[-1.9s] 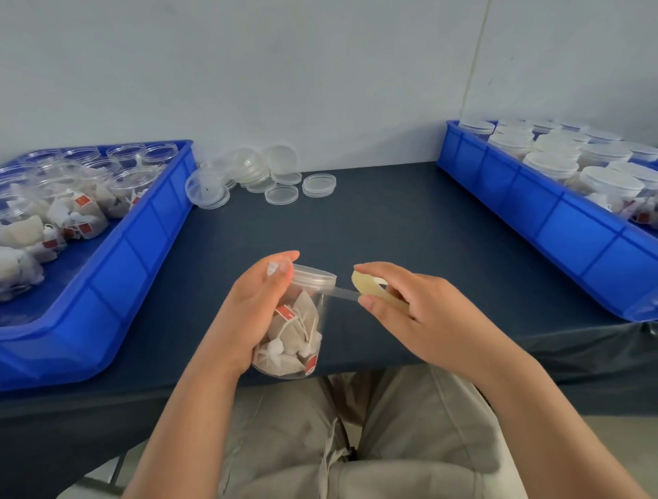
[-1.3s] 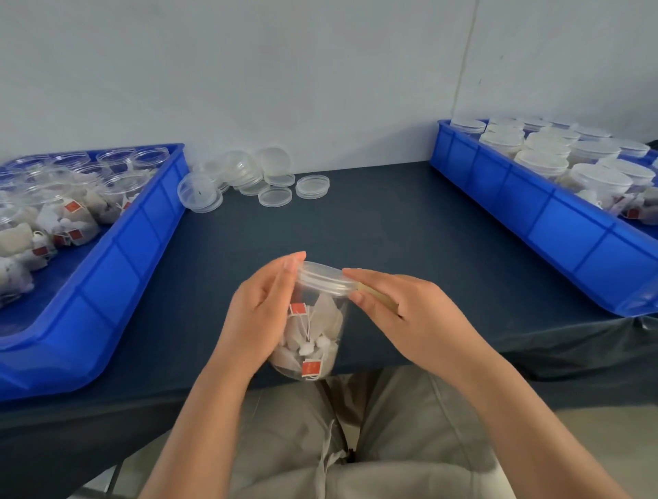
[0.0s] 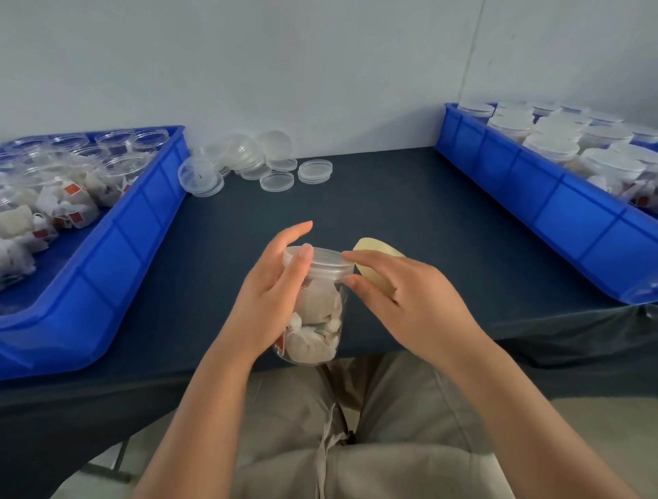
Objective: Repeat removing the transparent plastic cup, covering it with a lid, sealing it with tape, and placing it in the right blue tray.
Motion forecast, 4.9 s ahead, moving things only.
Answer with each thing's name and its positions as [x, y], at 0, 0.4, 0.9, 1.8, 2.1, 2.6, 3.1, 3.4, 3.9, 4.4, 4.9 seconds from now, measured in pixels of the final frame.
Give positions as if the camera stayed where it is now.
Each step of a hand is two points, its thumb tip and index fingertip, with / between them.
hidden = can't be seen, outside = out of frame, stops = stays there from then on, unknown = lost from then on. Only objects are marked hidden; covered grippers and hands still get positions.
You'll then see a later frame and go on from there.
lidded clear cup of tea bags: [315, 307] [304, 304] [310, 300] [304, 317] [309, 318] [320, 330] [321, 334] [325, 326] [401, 301] [634, 115] [629, 149]
yellowish tape roll: [380, 263] [375, 271] [413, 270] [399, 268] [394, 273] stops
left hand: [314, 250]/[315, 226] [329, 267]/[306, 239] [348, 281]/[312, 251] [311, 270]/[299, 253] [317, 267]/[303, 254] [316, 255]/[318, 262] [321, 264]/[322, 268] [325, 265]/[324, 252] [364, 275]/[348, 218] [342, 296]/[340, 255] [361, 326]/[361, 285]
right hand: [353, 278]/[344, 254] [357, 283]/[355, 282] [364, 275]/[355, 280] [364, 292]/[354, 268] [350, 282]/[354, 265] [346, 272]/[323, 250] [359, 261]/[328, 252] [363, 260]/[333, 253] [371, 303]/[357, 233] [590, 101]/[626, 57] [577, 138]/[584, 111]

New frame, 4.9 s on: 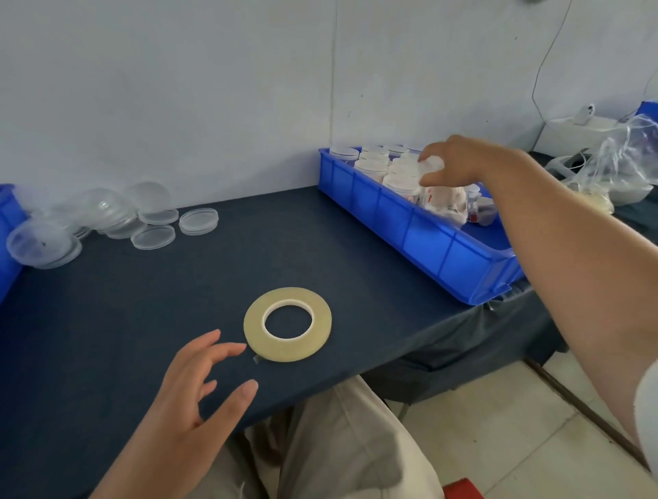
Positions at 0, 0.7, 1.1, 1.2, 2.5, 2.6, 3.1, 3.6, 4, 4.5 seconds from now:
lidded clear cup of tea bags: [442, 191] [424, 206] stops
clear cup of tea bags with white label: outside outside outside outside outside outside [157, 340] [160, 334] [161, 331] [161, 336]
round translucent plastic lid: [153, 237] [153, 237] [153, 237] [153, 237] [153, 237] [153, 237] [153, 237] [155, 237] [152, 255] [53, 362]
left hand: [246, 398]/[245, 349] [243, 385]/[248, 352] [215, 363]/[236, 369] [202, 358]/[223, 381] outside outside [165, 370]/[140, 352] [147, 254]/[151, 236] [151, 263]/[157, 261] [31, 349]/[40, 337]
right hand: [415, 179]/[416, 158] [412, 176]/[423, 168] [291, 230]/[318, 243] [239, 297]/[275, 301] [161, 390]/[206, 392] [161, 388]/[208, 390] [139, 390]/[184, 297] [140, 389]/[186, 294] stops

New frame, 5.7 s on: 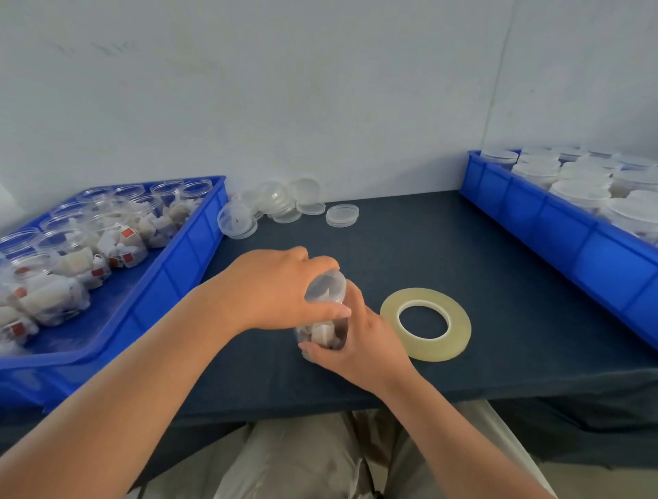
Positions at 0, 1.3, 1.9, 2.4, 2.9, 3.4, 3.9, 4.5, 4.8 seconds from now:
yellowish tape roll: [425, 323] [425, 323] [425, 323] [425, 323] [425, 323] [425, 323] [418, 328] [421, 298] [426, 301]
clear cup of tea bags with white label: [323, 318] [323, 321] [325, 321] [323, 320] [317, 327] [314, 328] [322, 331] [338, 325] [338, 325]
left hand: [348, 306]/[338, 265] [354, 292]/[324, 271] [358, 294]/[320, 269] [361, 313]/[345, 264] [352, 299]/[338, 271] [348, 301]/[341, 274] [348, 302]/[354, 273] [397, 319]/[389, 304] [387, 309]/[389, 324]
right hand: [303, 346]/[331, 283] [305, 341]/[334, 285] [302, 339]/[329, 288] [299, 347]/[331, 283] [299, 342]/[318, 303] [302, 355]/[318, 299] [397, 348]/[425, 346] [402, 314]/[433, 325] [397, 322]/[430, 327]

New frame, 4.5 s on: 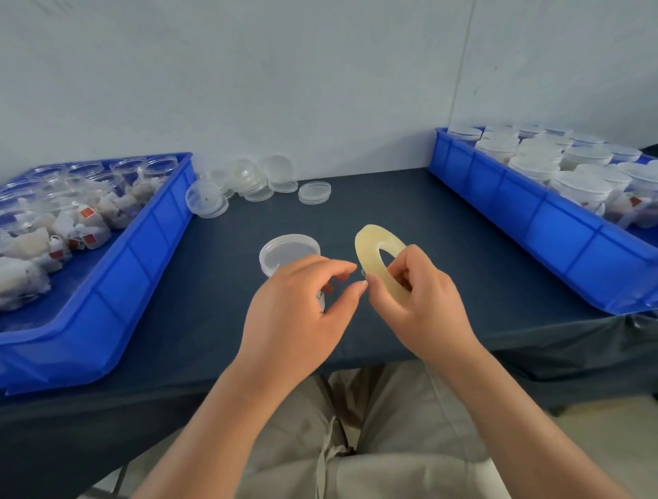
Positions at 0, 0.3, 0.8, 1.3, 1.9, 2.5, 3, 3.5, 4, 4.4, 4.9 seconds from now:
yellowish tape roll: [386, 263] [390, 265] [368, 274] [357, 271] [366, 284] [368, 289] [366, 290] [367, 291] [374, 296] [380, 294] [383, 288]
clear cup of tea bags with white label: [292, 274] [292, 274] [292, 274] [292, 274] [300, 285] [315, 311] [319, 313] [317, 314] [310, 318] [320, 331] [331, 316]
round translucent plastic lid: [290, 254] [290, 254] [290, 254] [290, 254] [297, 254] [309, 268] [312, 271] [312, 270] [307, 272] [320, 284] [330, 276]
left hand: [362, 281]/[355, 269] [353, 273]/[355, 287] [313, 267]/[313, 278] [300, 259]/[297, 267] [316, 272]/[274, 242] [295, 271]/[297, 253] [337, 293]/[296, 256] [321, 286]/[300, 260] [306, 282]/[300, 262] [312, 283]/[323, 268] [312, 280]/[314, 268]
right hand: [368, 279]/[397, 288] [362, 284]/[394, 289] [354, 284]/[366, 264] [358, 280]/[349, 284] [355, 286]/[358, 294] [354, 286]/[356, 296] [349, 288]/[351, 299] [351, 288]/[351, 295] [351, 289]/[350, 291] [353, 289]/[350, 287] [351, 288]/[353, 272]

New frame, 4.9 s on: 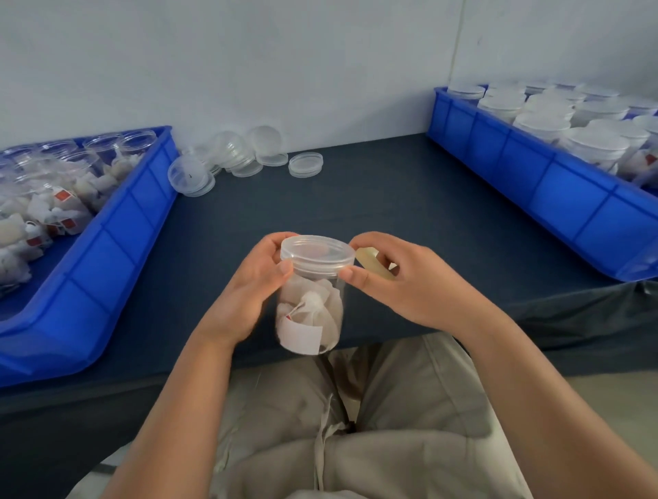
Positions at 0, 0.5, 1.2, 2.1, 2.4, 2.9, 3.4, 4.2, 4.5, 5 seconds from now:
yellowish tape roll: [375, 263] [363, 269] [367, 264] [361, 268] [353, 276] [356, 258] [363, 263] [351, 264] [367, 256] [362, 258]
clear cup of tea bags with white label: [313, 298] [305, 300] [299, 292] [299, 289] [292, 289] [286, 284] [303, 283] [290, 277] [301, 283] [298, 283]
round translucent plastic lid: [318, 252] [304, 254] [304, 248] [306, 250] [296, 247] [294, 247] [313, 243] [292, 239] [313, 247] [308, 243]
left hand: [299, 257]/[304, 245] [333, 282]/[286, 229] [307, 248]/[298, 226] [332, 274]/[282, 223] [315, 266]/[277, 224] [295, 256]/[290, 225] [293, 248]/[291, 214] [301, 255]/[281, 213] [310, 249]/[316, 219] [292, 239]/[293, 217]
right hand: [341, 264]/[345, 247] [331, 273]/[339, 254] [364, 266]/[355, 233] [341, 267]/[332, 238] [331, 280]/[327, 243] [347, 267]/[339, 232] [346, 257]/[338, 233] [339, 276]/[338, 240] [351, 269]/[340, 223] [340, 265]/[327, 235]

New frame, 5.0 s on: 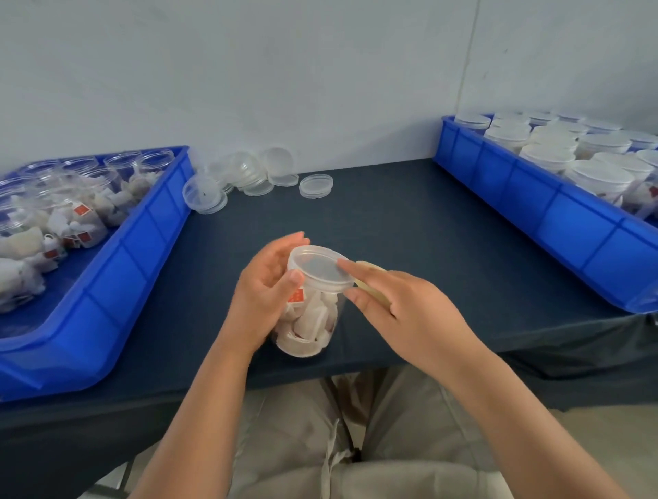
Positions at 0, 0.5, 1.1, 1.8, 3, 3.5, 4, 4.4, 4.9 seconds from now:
yellowish tape roll: [374, 283] [368, 291] [382, 279] [384, 280] [362, 294] [380, 279] [385, 278] [416, 276] [397, 287]
clear cup of tea bags with white label: [311, 306] [304, 309] [306, 311] [307, 316] [305, 311] [310, 310] [324, 310] [328, 321] [301, 298]
round translucent plastic lid: [322, 266] [306, 273] [313, 276] [309, 280] [305, 277] [313, 285] [327, 295] [329, 286] [295, 268]
left hand: [306, 262]/[306, 240] [333, 295]/[286, 251] [322, 289]/[310, 256] [337, 308]/[315, 262] [340, 300]/[299, 262] [350, 307]/[308, 266] [360, 325]/[318, 278] [364, 312]/[324, 269] [323, 275]/[290, 252]
right hand: [353, 289]/[340, 258] [337, 303]/[331, 263] [363, 297]/[351, 252] [346, 298]/[335, 266] [353, 297]/[342, 307] [364, 283]/[354, 284] [373, 286]/[365, 292] [383, 279]/[368, 273] [354, 307]/[356, 265]

